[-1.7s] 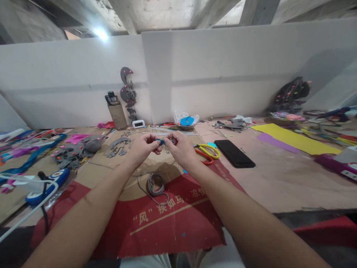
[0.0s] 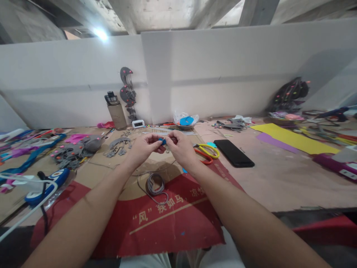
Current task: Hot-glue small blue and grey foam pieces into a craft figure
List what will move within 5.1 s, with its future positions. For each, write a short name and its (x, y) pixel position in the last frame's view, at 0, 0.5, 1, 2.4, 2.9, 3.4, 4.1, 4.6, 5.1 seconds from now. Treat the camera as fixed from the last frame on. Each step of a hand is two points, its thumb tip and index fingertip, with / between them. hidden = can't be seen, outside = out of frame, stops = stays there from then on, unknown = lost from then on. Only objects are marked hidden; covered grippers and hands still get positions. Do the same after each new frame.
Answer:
small blue foam piece on grey cord: (163, 141) (162, 144) (158, 139) (143, 128) stops
blue hot glue gun: hidden hidden hidden (172, 124) (166, 129) stops
left hand: (165, 142)/(166, 139) (165, 142)/(163, 143) (159, 137)/(157, 139) (142, 127)/(142, 128) stops
right hand: (167, 137)/(168, 142) (165, 139)/(165, 141) (163, 140)/(163, 144) (170, 137)/(169, 126) (164, 140)/(162, 133) stops

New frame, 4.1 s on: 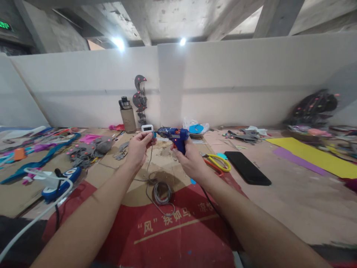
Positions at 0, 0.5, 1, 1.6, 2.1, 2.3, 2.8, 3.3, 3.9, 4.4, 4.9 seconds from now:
small blue foam piece on grey cord: (154, 134) (155, 135) (153, 134) (154, 134) (155, 135) (155, 136) (155, 135) (154, 135) (154, 134) (151, 133) (164, 140)
blue hot glue gun: (177, 137) (177, 137) (177, 137) (177, 137) (177, 137) (177, 137) (177, 137) (177, 136) (178, 137) (178, 136) (179, 154)
left hand: (154, 133)/(153, 134) (154, 133)/(153, 134) (152, 132)/(152, 133) (152, 132)/(151, 133) (154, 133)/(153, 134) (154, 133)/(154, 134) (154, 133)/(153, 135) (153, 132)/(152, 133) (153, 132)/(152, 133) (151, 131)/(150, 132) (162, 141)/(163, 141)
right hand: (175, 148)/(173, 141) (174, 148)/(173, 139) (175, 148)/(174, 140) (175, 148)/(174, 139) (174, 148)/(174, 139) (174, 148)/(173, 138) (174, 148)/(173, 138) (174, 148)/(174, 137) (175, 148)/(174, 135) (175, 148)/(174, 137) (180, 153)/(185, 153)

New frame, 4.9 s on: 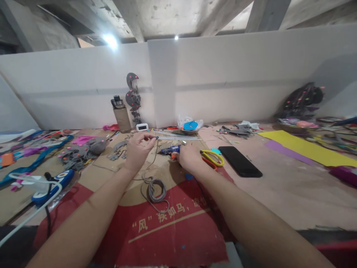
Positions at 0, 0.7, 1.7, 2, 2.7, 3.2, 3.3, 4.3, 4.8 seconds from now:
small blue foam piece on grey cord: (157, 138) (163, 142) (165, 146) (166, 147) (163, 145) (166, 147) stops
left hand: (154, 139)/(156, 139) (162, 142)/(161, 140) (162, 148)/(167, 145) (167, 147)/(166, 147) (164, 142)/(162, 144) (166, 144)/(165, 146) (166, 144)/(167, 147) (164, 144)/(162, 145) (167, 146)/(165, 147)
right hand: (174, 151)/(179, 151) (167, 141)/(167, 142) (168, 144)/(167, 146) (168, 145)/(167, 148) (166, 143)/(167, 146) (168, 144)/(168, 146) (169, 144)/(169, 146) (167, 144)/(166, 144) (168, 145)/(167, 148)

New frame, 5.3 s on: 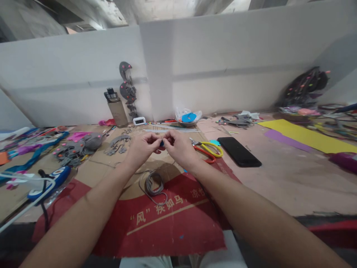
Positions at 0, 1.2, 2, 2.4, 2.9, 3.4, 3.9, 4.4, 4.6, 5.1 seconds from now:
small blue foam piece on grey cord: (162, 143) (151, 133) (127, 117) (137, 125) (139, 125) stops
blue hot glue gun: (162, 148) (162, 148) (169, 145) (170, 127) (162, 127) (161, 129) (162, 129) stops
left hand: (164, 140)/(163, 142) (152, 131)/(151, 134) (123, 115)/(125, 117) (135, 121)/(136, 123) (135, 122)/(137, 124) stops
right hand: (163, 140)/(164, 142) (163, 139)/(161, 140) (170, 151)/(175, 149) (171, 139)/(170, 132) (161, 141)/(160, 133) stops

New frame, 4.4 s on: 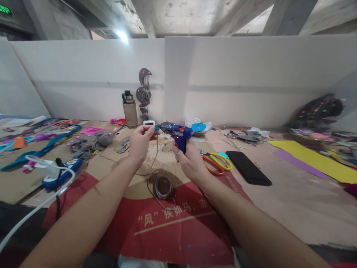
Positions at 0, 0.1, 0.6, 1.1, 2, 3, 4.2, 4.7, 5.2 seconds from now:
small blue foam piece on grey cord: (157, 128) (157, 128) (157, 127) (163, 130) (171, 139) (176, 141) (175, 147) (174, 149) (172, 147)
blue hot glue gun: (179, 134) (179, 134) (181, 133) (174, 147) (180, 155) stops
left hand: (155, 125)/(156, 127) (155, 125)/(156, 127) (155, 125)/(155, 126) (160, 129)/(161, 130) (170, 136)/(170, 138) (173, 136)/(174, 141) (174, 144)/(177, 143) (173, 146)/(175, 147) (171, 145)/(173, 146)

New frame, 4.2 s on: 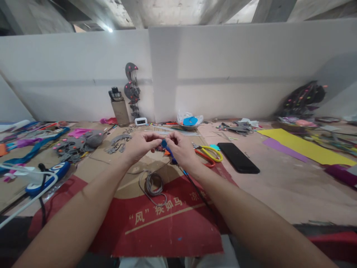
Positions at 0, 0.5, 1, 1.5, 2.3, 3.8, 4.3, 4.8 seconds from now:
small blue foam piece on grey cord: (164, 144) (163, 146) (162, 144) (163, 144) (145, 130) (145, 126) stops
blue hot glue gun: (168, 152) (168, 152) (168, 152) (168, 152) (168, 152) (169, 129) stops
left hand: (163, 141)/(166, 139) (162, 143)/(164, 144) (160, 142)/(163, 142) (161, 142)/(163, 143) (143, 129)/(145, 129) (143, 125)/(144, 126) (143, 124)/(143, 125) (146, 126)/(144, 127)
right hand: (167, 138)/(168, 142) (166, 141)/(167, 145) (163, 142)/(163, 140) (165, 141)/(163, 143) (160, 145)/(157, 146) (166, 141)/(164, 131) stops

